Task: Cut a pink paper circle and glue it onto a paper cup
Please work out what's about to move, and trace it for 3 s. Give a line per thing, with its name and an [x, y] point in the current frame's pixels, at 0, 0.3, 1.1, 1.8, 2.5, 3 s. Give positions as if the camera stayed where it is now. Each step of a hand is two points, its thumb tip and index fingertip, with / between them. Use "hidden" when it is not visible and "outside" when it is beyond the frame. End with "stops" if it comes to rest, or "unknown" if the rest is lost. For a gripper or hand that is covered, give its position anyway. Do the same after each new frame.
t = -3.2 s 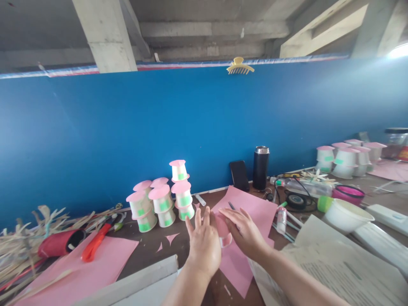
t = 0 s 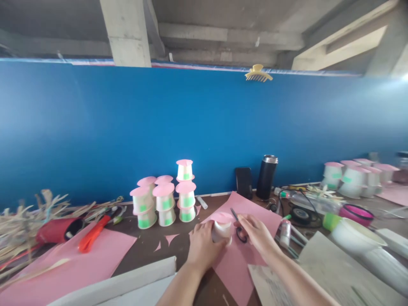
glue tube with white cap: [285, 234] [285, 234] [282, 228] [277, 205] [269, 208] [245, 208]
left hand: [225, 239]/[216, 228] [223, 239]/[214, 225] [225, 242]/[214, 226] [223, 237]/[210, 219] [224, 239]/[209, 211] [225, 239]/[214, 216]
right hand: [238, 215]/[236, 219] [246, 206]/[241, 210] [277, 227]/[284, 225] [277, 203]/[269, 206] [271, 209]/[261, 203] [242, 213]/[240, 211]

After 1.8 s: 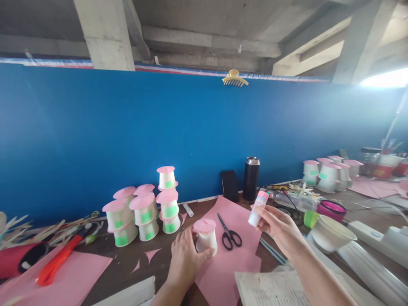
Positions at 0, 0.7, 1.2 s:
glue tube with white cap: [258, 208] [251, 212] [228, 214]
left hand: [208, 247]/[196, 228] [209, 249]/[195, 219] [211, 249]/[200, 224]
right hand: [258, 207]/[252, 210] [252, 214]/[243, 208] [224, 220]/[223, 218]

